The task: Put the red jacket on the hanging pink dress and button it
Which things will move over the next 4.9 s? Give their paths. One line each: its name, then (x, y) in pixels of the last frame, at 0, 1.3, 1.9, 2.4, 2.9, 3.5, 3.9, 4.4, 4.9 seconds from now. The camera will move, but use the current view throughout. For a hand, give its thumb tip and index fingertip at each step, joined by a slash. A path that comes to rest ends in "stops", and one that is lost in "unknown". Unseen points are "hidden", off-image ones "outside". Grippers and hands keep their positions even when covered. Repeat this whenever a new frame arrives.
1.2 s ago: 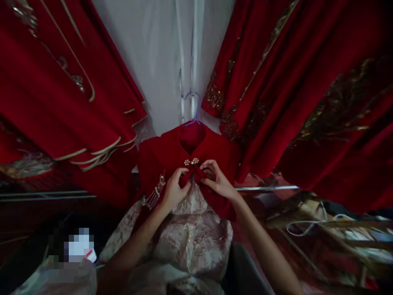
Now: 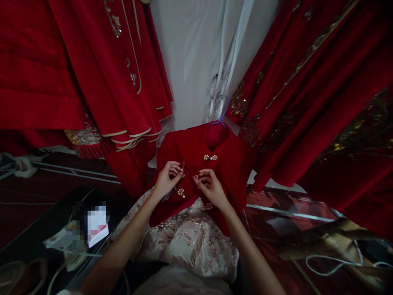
left hand: (182, 173)/(179, 166) (189, 175)/(189, 171) (184, 176)/(185, 169) (183, 173)/(186, 168) (184, 173)/(186, 168) (186, 173)/(188, 170) (181, 192)/(180, 183) (181, 205)/(183, 200) (178, 206)/(180, 204)
right hand: (197, 181)/(200, 174) (202, 183)/(208, 178) (200, 185)/(201, 176) (189, 173)/(190, 166) (191, 172)/(190, 166) (192, 171)/(190, 167) (201, 186)/(195, 179) (201, 206)/(201, 196) (200, 205)/(202, 198)

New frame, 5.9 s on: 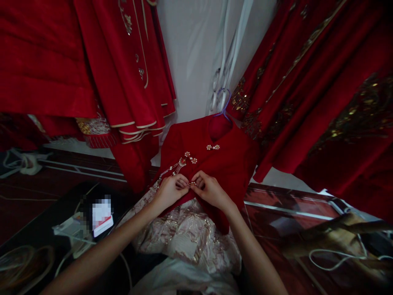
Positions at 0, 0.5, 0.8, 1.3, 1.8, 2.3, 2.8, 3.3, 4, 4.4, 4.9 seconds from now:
left hand: (188, 187)/(188, 185) (191, 188)/(190, 183) (190, 183)/(190, 181) (187, 185)/(190, 182) (189, 185)/(188, 181) (190, 184)/(188, 181) (190, 184)/(188, 181) (192, 185)/(190, 180) (190, 184)/(191, 180) (191, 158)/(193, 158) (198, 153)/(201, 153)
right hand: (193, 186)/(192, 182) (193, 183)/(192, 182) (194, 180)/(193, 180) (193, 182)/(192, 181) (213, 180)/(206, 176) (206, 186)/(200, 183) (206, 187)/(199, 183) (205, 187)/(199, 184) (199, 191)/(197, 184) (204, 193)/(204, 186) (199, 192)/(202, 187)

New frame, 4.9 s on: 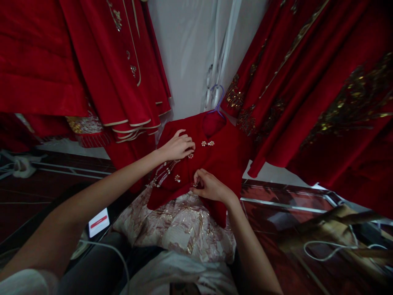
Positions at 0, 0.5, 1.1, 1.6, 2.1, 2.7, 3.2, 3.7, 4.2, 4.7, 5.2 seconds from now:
red jacket: (201, 162) (203, 161) (201, 160) (201, 161) (206, 134) (210, 135) (211, 139) (189, 141) stops
pink brocade dress: (184, 225) (184, 225) (184, 225) (184, 225) (184, 225) (184, 225) (194, 201) (195, 197) (193, 201) (195, 201) (195, 204)
left hand: (192, 151)/(195, 151) (209, 144)/(209, 144) (207, 142)/(209, 140) (192, 141)/(186, 140) (185, 129)/(187, 126) (176, 131)/(175, 132) unknown
right hand: (193, 189)/(196, 184) (193, 191)/(195, 186) (193, 185)/(196, 181) (200, 139)/(214, 135) (231, 131)/(240, 129) (243, 128)/(248, 135) (239, 125)/(240, 141) (247, 133)/(246, 135) (250, 160)/(252, 162) (239, 150)/(239, 152) (269, 154)/(267, 155)

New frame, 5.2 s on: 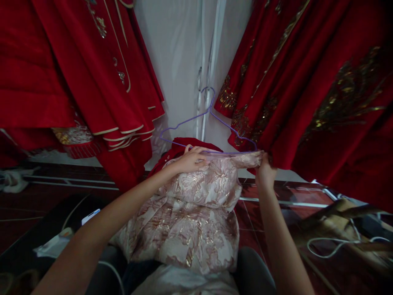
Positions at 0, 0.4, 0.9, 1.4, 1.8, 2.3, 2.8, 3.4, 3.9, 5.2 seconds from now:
red jacket: (183, 146) (183, 146) (183, 146) (183, 146) (183, 146) (183, 146) (183, 146) (183, 146) (189, 143) (170, 158)
left hand: (208, 163)/(206, 166) (206, 163)/(204, 166) (206, 162)/(204, 165) (208, 162)/(207, 165) (216, 160)/(215, 164) (156, 133)/(159, 140) (158, 131)/(160, 136) unknown
right hand: (265, 153)/(263, 155) (269, 154)/(268, 154) (273, 154)/(277, 153) (266, 142)/(268, 142) (241, 128)/(243, 129) (239, 128)/(241, 134) (236, 129)/(239, 134) (232, 131)/(235, 138) (231, 131)/(234, 137) (210, 122)/(210, 122)

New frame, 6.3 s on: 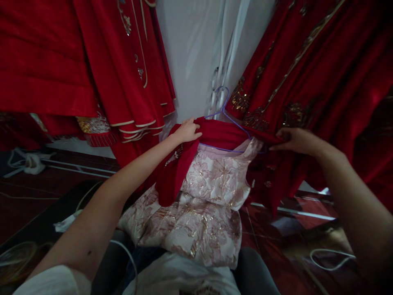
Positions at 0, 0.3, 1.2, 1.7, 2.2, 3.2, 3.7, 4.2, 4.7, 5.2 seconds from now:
red jacket: (206, 141) (210, 140) (211, 139) (209, 147) (210, 148) (211, 147) (211, 148) (211, 151) (210, 154) (208, 160)
left hand: (201, 133)/(198, 132) (202, 134)/(198, 133) (195, 120)/(188, 129) (208, 143)/(210, 137) (208, 148)/(207, 140) (214, 147)/(213, 146) (215, 147)/(217, 148) (189, 173)/(188, 163) (193, 183)/(187, 188) (216, 170)/(208, 156)
right hand: (272, 147)/(277, 139) (266, 136)/(263, 130) (236, 138)/(239, 137) (215, 142)/(220, 137) (218, 146)/(219, 144) (217, 144)/(217, 138) (217, 145)/(218, 138) (224, 171)/(226, 166) (241, 162)/(237, 164) (223, 172)/(226, 168)

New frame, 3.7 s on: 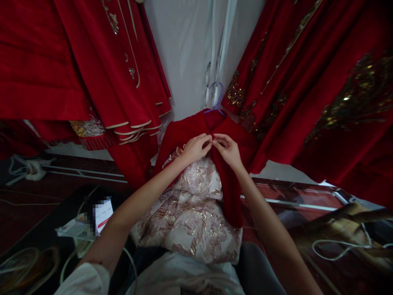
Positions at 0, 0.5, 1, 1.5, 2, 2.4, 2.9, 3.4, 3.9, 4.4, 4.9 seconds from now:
red jacket: (206, 146) (204, 148) (204, 150) (203, 157) (201, 157) (199, 156) (201, 157) (198, 157) (200, 159) stops
left hand: (211, 144)/(213, 145) (185, 172)/(185, 163) (189, 182)/(184, 187) (213, 168)/(204, 154) (202, 163)/(203, 156) (203, 169)/(201, 165) (178, 153)/(176, 149) (179, 145)/(179, 146) (180, 147)/(181, 145) (182, 149)/(181, 146) (183, 149)/(182, 146)
right hand: (213, 143)/(214, 136) (221, 168)/(223, 163) (237, 159)/(234, 161) (219, 170)/(222, 165) (221, 163)/(224, 160) (204, 171)/(205, 166) (202, 171)/(203, 164) (200, 156)/(201, 151) (186, 147)/(189, 144) stops

